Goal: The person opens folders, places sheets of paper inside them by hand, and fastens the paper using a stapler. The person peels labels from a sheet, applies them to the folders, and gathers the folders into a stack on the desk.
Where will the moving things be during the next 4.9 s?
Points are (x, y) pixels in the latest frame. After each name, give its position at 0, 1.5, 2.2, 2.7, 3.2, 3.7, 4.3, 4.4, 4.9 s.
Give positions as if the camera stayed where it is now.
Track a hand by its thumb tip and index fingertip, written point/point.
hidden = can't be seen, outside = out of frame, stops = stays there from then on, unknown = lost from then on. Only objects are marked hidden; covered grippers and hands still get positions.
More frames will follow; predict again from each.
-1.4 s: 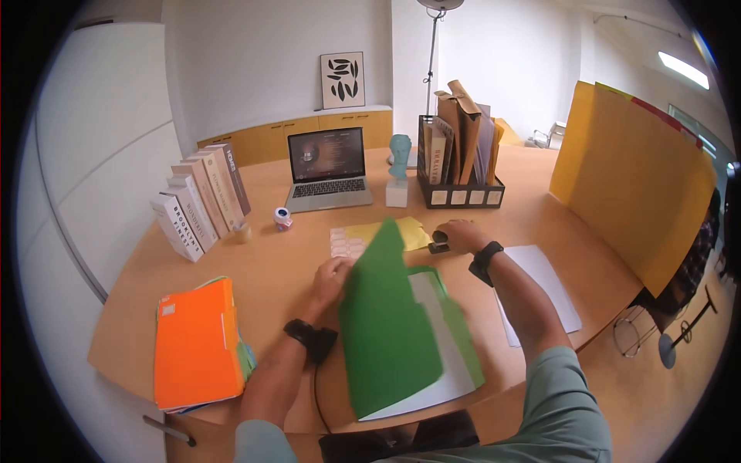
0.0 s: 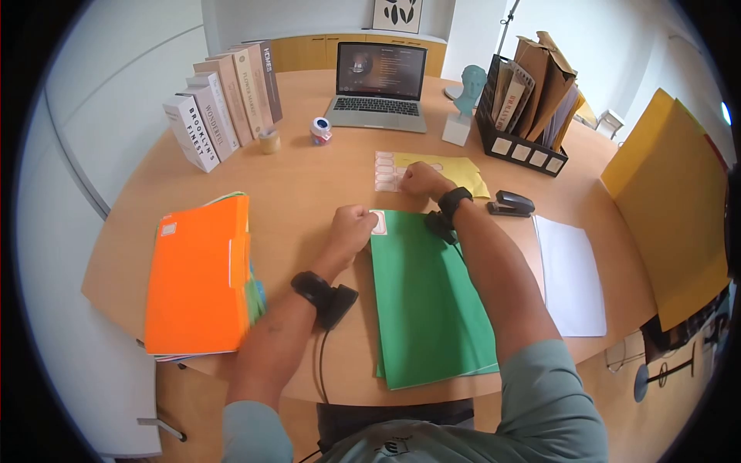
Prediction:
green folder: (431, 301) (434, 303) (430, 300) (308, 238) (182, 262) (198, 279) stops
green folder: hidden hidden (554, 413) (554, 413) (554, 413) (554, 413) (564, 329) (556, 325) (573, 350)
left hand: (373, 216)/(374, 225) (386, 230)/(397, 228) (407, 238)/(414, 235) (235, 186)/(246, 184) (134, 241)/(142, 246) (283, 181)/(288, 183) (404, 193)/(415, 202) (399, 192)/(411, 199) (388, 192)/(406, 185)
right hand: (403, 183)/(408, 186) (396, 205)/(394, 208) (441, 176)/(431, 173) (524, 204)/(517, 202) (504, 226)/(499, 232) (514, 224)/(506, 224) (524, 230)/(516, 231) (523, 226)/(513, 227) (461, 233)/(429, 220)

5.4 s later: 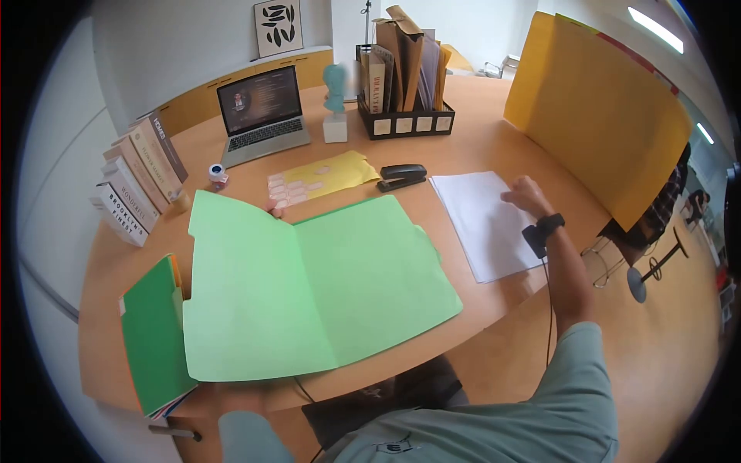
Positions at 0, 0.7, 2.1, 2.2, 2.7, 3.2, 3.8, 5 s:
green folder: (324, 289) (310, 290) (267, 308) (265, 309) (252, 303) (238, 303) (249, 289) (261, 289)
white paper sheet: (487, 225) (486, 221) (479, 183) (455, 186) (384, 181) (368, 276) stops
left hand: (261, 209)/(275, 197) (259, 210)/(273, 199) (263, 210)/(279, 202) (264, 210)/(279, 202) (264, 210)/(280, 203) (265, 209)/(280, 202) (268, 204)/(283, 200) (273, 200)/(288, 197)
right hand: (499, 197)/(508, 190) (507, 206)/(513, 200) (516, 154)/(517, 160) (497, 155)/(496, 161) (433, 137)/(426, 142) (399, 235)/(404, 236) (406, 232)/(411, 240) (403, 238)/(410, 239)

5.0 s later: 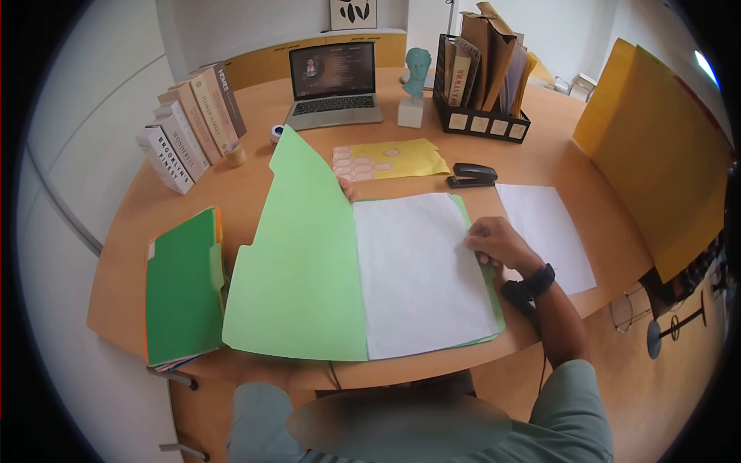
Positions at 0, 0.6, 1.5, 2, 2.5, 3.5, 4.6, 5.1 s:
green folder: (342, 278) (343, 277) (343, 275) (344, 277) (345, 277) (344, 278) (418, 277) (406, 283)
black stapler: (472, 176) (472, 176) (429, 169) (412, 176) (407, 183) (400, 196) (472, 176) (472, 176)
left hand: (341, 173)/(356, 173) (340, 173)/(355, 174) (343, 171)/(358, 173) (343, 171)/(358, 174) (343, 172)/(358, 176) (341, 170)/(357, 175) (347, 201)/(346, 194) (331, 192)/(337, 190)
right hand: (468, 240)/(474, 243) (476, 227)/(482, 233) (440, 168)/(433, 163) (422, 175)/(415, 170) (419, 182)/(404, 183) (413, 199)/(401, 197) (433, 130)/(431, 137) (359, 173)/(369, 172)

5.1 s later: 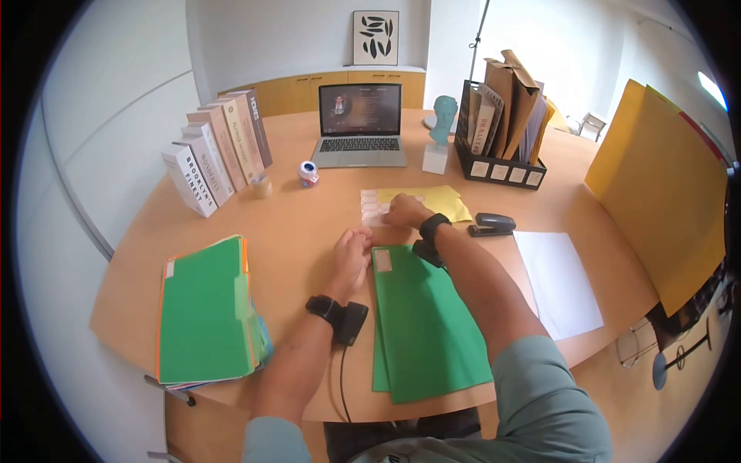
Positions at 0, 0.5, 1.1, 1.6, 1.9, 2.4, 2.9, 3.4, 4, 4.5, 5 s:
green folder: (428, 324) (428, 324) (440, 325) (432, 311) (430, 315) (434, 296) (211, 295) (197, 307) (214, 311) (218, 324) (218, 324)
green folder: (381, 365) (381, 365) (381, 365) (381, 365) (381, 365) (381, 365) (381, 365) (381, 365) (381, 365) (381, 365) (451, 323)
left hand: (362, 235)/(368, 233) (359, 230)/(368, 231) (360, 229)/(372, 232) (393, 249)/(397, 246) (399, 253)/(404, 254) (387, 234)/(388, 239) (155, 256)/(160, 264) (147, 282)/(147, 288) (214, 296)/(194, 268) (346, 238)/(342, 248) (396, 240)/(401, 234)
right hand: (387, 217)/(395, 216) (391, 221)/(398, 215) (386, 274)/(382, 244) (409, 220)/(403, 211) (412, 222)/(410, 214) (498, 186)/(493, 177) (488, 238)/(486, 247) (488, 240)/(485, 249) (488, 242)/(484, 249) (500, 239)/(495, 246) (499, 248)/(494, 250)

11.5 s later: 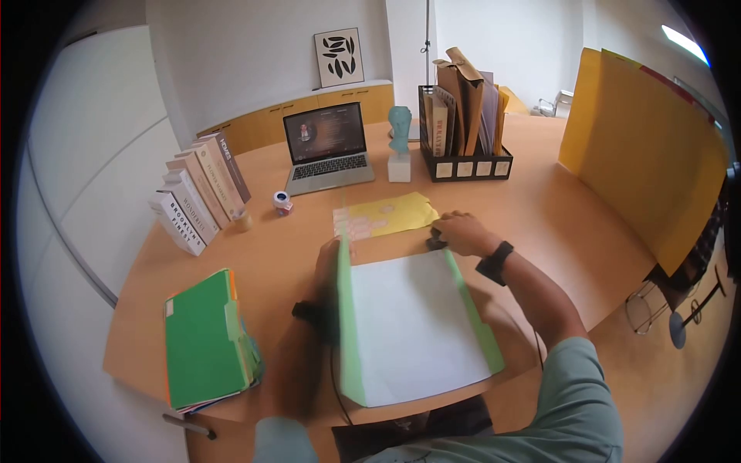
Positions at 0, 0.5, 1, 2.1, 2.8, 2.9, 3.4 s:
green folder: hidden (420, 326) (417, 328) (416, 319) (386, 322) stops
black stapler: (438, 238) (496, 226) stops
right hand: (447, 239)/(439, 233) (479, 208)/(476, 204) (362, 227)/(368, 227) (356, 245)/(357, 237) (361, 238)/(360, 235) (361, 235)/(361, 234) (368, 230)/(366, 224)

